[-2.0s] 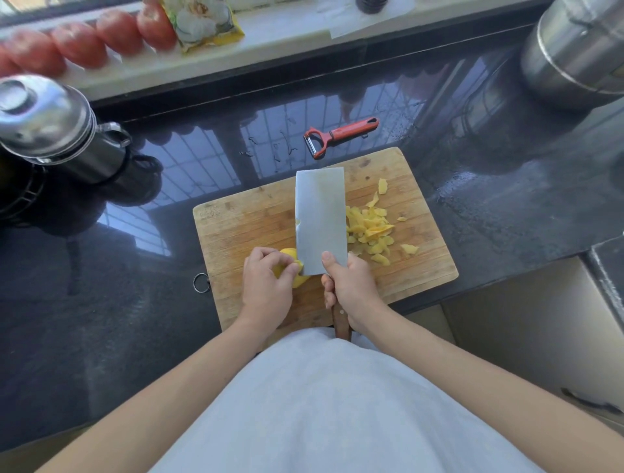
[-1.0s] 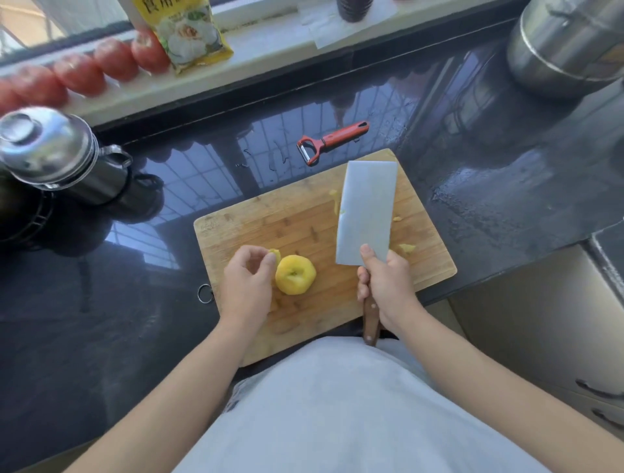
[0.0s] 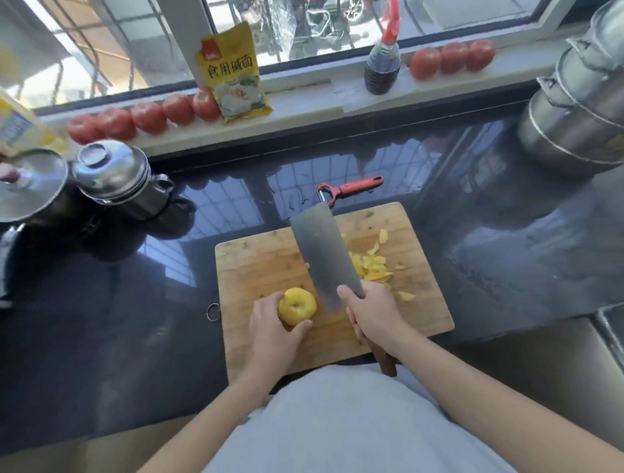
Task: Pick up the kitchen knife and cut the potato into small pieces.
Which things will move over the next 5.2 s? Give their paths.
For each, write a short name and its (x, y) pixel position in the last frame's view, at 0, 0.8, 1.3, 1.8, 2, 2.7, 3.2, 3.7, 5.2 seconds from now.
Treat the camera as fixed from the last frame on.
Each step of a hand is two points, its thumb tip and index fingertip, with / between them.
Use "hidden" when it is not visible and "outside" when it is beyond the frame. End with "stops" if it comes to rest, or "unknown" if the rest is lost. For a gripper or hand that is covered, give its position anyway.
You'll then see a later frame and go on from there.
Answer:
cleaver with wooden handle: (327, 257) (305, 255) (307, 260) (311, 261) (311, 260) (312, 260) (416, 244) (412, 253) (315, 297)
peeled yellow potato: (297, 306) (303, 303) (304, 307) (304, 308) (305, 309) (303, 306) (303, 306) (303, 306) (314, 308)
left hand: (307, 323)/(286, 298) (297, 317)/(290, 292) (293, 310)/(292, 293) (299, 308)/(300, 293) (289, 306)/(295, 300) (267, 284)/(270, 282) (345, 268)/(351, 266) (258, 270)/(265, 269) (310, 308)/(297, 307)
right hand: (343, 287)/(349, 305) (314, 284)/(320, 305) (318, 281)/(314, 288) (319, 283)/(315, 292) (320, 280)/(316, 289) (319, 281)/(316, 289) (420, 269)/(412, 272) (427, 282)/(437, 302) (349, 328)/(360, 342)

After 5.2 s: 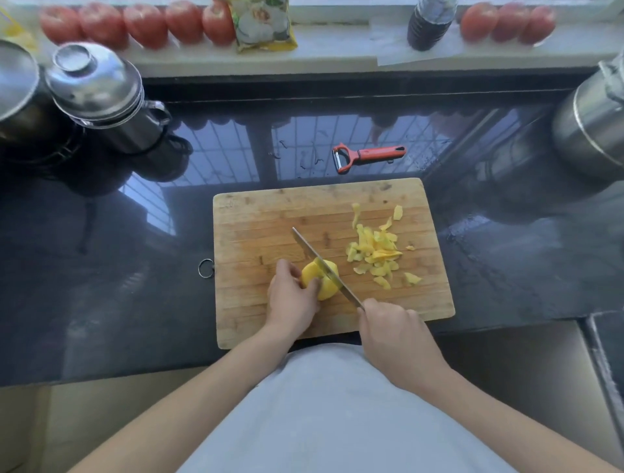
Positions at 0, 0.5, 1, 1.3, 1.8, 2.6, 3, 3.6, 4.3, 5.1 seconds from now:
cleaver with wooden handle: (327, 268) (326, 273) (322, 266) (322, 266) (341, 246) (396, 234) (380, 241) (337, 263) (340, 268) (338, 281)
peeled yellow potato: (320, 279) (322, 280) (321, 279) (321, 279) (308, 288) (325, 283) (325, 286) (315, 284) (327, 286) (328, 284)
left hand: (315, 278)/(302, 276) (317, 277)/(308, 273) (315, 276)/(307, 271) (318, 274)/(308, 268) (303, 285)/(302, 266) (286, 222)/(284, 206) (321, 293)/(337, 265) (303, 285)/(300, 282) (327, 296)/(336, 317) (323, 284)/(329, 300)
right hand: (360, 306)/(369, 322) (368, 316)/(367, 321) (367, 314)/(362, 313) (358, 312)/(358, 313) (368, 282)/(371, 297) (413, 270)/(413, 293) (401, 276)/(401, 296) (369, 298)/(380, 316) (372, 305)/(382, 320) (386, 323)/(387, 328)

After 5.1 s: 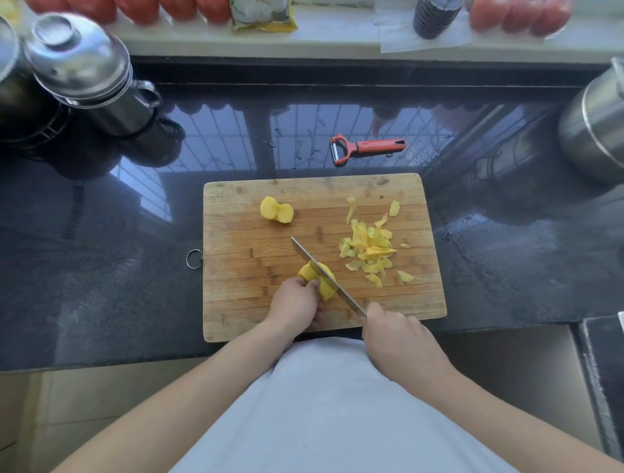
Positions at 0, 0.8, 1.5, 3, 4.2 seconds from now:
right hand: (375, 322)/(376, 327) (379, 322)/(378, 329) (372, 316)/(379, 329) (376, 316)/(376, 317) (364, 295)/(374, 305)

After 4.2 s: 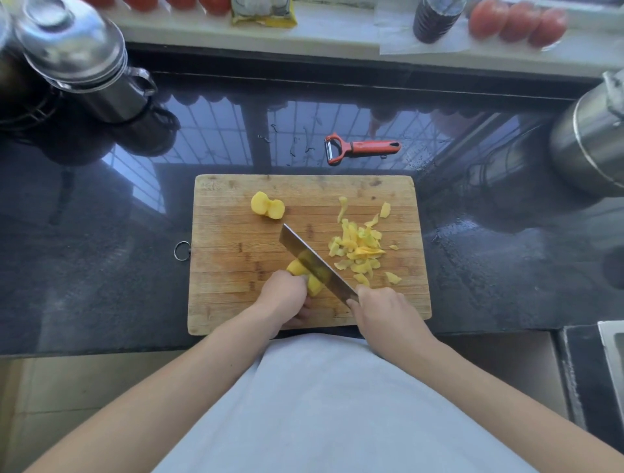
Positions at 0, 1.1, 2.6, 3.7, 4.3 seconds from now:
cleaver with wooden handle: (318, 265) (375, 222) (359, 243) (324, 279) (316, 278)
two-lobed yellow potato slice: hidden (320, 267) (237, 222) stops
left hand: (302, 274)/(305, 289) (312, 256)/(308, 245) (300, 278)/(297, 266) (302, 283)/(291, 288) (298, 275)/(283, 286)
right hand: (350, 294)/(360, 304) (395, 263)/(395, 280) (378, 281)/(381, 298) (365, 313)/(373, 324) (367, 316)/(366, 322)

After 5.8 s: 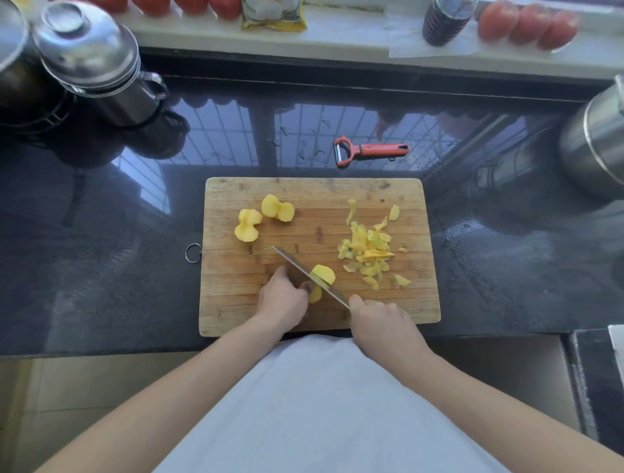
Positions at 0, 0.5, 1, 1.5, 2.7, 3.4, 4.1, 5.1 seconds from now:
cleaver with wooden handle: (311, 278) (311, 262) (359, 243) (374, 234) (360, 252) (327, 287) (326, 291) (317, 295)
small yellow potato chunk: hidden hidden (319, 270) hidden (269, 244) stops
left hand: (309, 279)/(303, 276) (308, 279)/(296, 285) (320, 268)/(319, 247) (295, 248)/(289, 247) (321, 299)/(301, 289) (306, 291)/(306, 307) (308, 290)/(311, 308) (311, 289)/(314, 295)
right hand: (362, 310)/(359, 314) (348, 292)/(355, 303) (383, 282)/(388, 303) (390, 273)/(391, 295) (382, 289)/(379, 302) (365, 323)/(374, 329) (367, 325)/(375, 332) (373, 342)/(370, 334)

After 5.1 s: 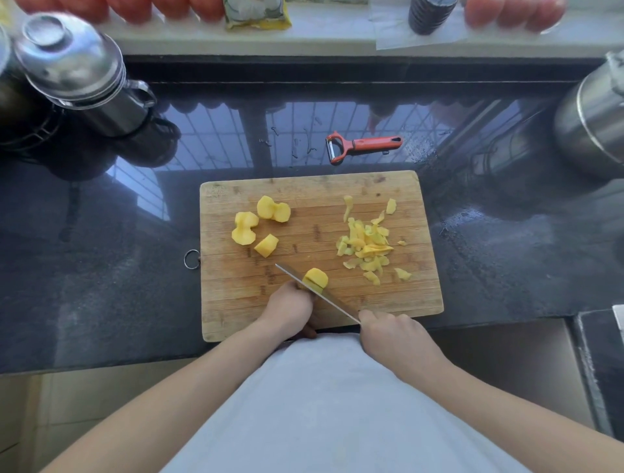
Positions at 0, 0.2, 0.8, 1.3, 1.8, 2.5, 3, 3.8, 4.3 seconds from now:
cleaver with wooden handle: (318, 294) (319, 292) (314, 292) (322, 296) (328, 285) (365, 250) (380, 234) (358, 247) (364, 260)
peeled yellow potato: (312, 283) (312, 283) (313, 286) (314, 285) (315, 282) (298, 292) (298, 292) (298, 292) (311, 285)
small yellow potato chunk: hidden hidden (326, 275) (326, 275) (326, 275) (326, 275) (303, 249) (243, 259) (240, 255)
left hand: (312, 288)/(316, 294) (312, 288)/(313, 290) (324, 283)/(306, 273) (313, 288)/(316, 283) (309, 288)/(303, 285) (307, 269)/(287, 266) (299, 255)/(299, 234) (248, 263)/(244, 250) (311, 288)/(306, 286)
right hand: (377, 337)/(373, 330) (376, 320)/(373, 325) (372, 334)/(372, 330) (380, 328)/(378, 331) (373, 310)/(376, 319) (386, 287)/(392, 308) (397, 269)/(394, 288) (378, 282)/(378, 300) (383, 299)/(392, 323)

